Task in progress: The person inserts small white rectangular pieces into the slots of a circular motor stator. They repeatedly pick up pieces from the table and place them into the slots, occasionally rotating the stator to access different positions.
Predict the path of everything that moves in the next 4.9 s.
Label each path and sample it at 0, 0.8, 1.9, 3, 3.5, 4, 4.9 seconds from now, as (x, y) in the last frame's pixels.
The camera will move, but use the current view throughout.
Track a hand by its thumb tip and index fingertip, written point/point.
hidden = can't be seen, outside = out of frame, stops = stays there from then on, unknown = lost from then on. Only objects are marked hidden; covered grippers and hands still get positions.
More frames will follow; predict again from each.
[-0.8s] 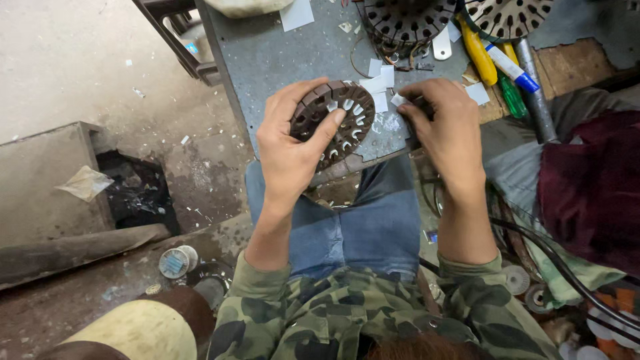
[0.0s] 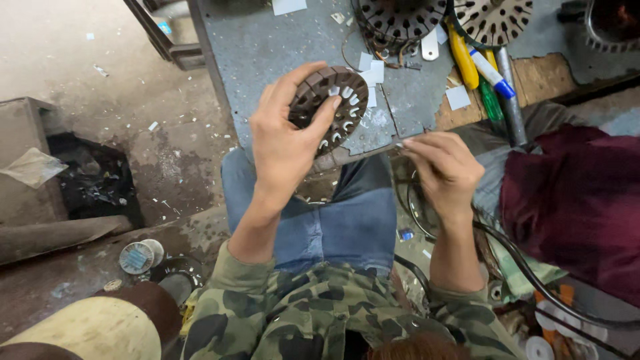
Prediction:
round slotted motor stator with shaft: (329, 110) (327, 120) (327, 112) (347, 144) (340, 124) (328, 104) (349, 102)
small white insulation piece: (401, 145) (352, 185) (351, 132) (347, 149) hidden hidden hidden
left hand: (336, 99)/(319, 64) (344, 192)/(340, 181) (299, 112)/(300, 92) (335, 165)/(336, 135) (330, 138)/(332, 113) (310, 90)/(314, 75) (351, 83)/(348, 52)
right hand: (409, 151)/(409, 140) (359, 185)/(360, 178) (353, 141)/(365, 129) (347, 169)/(399, 68) (336, 134)/(377, 91) (328, 98)/(357, 60) (389, 84)/(378, 66)

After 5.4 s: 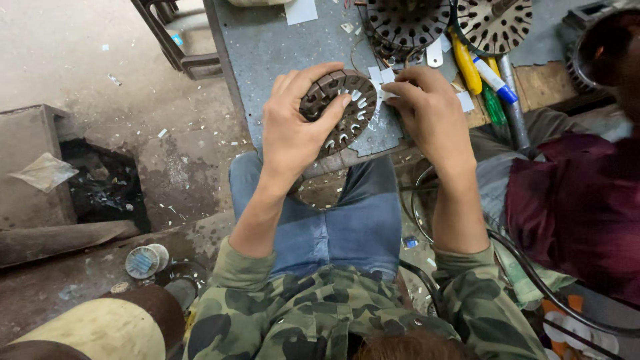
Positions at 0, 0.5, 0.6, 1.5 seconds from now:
small white insulation piece: (386, 95) (391, 120) (395, 120) (386, 154)
left hand: (344, 101)/(336, 68) (340, 96)/(333, 67) (338, 96)/(333, 67) (376, 164)/(369, 147)
right hand: (391, 103)/(390, 88) (398, 126)/(398, 112) (401, 125)/(402, 111) (388, 161)/(396, 146)

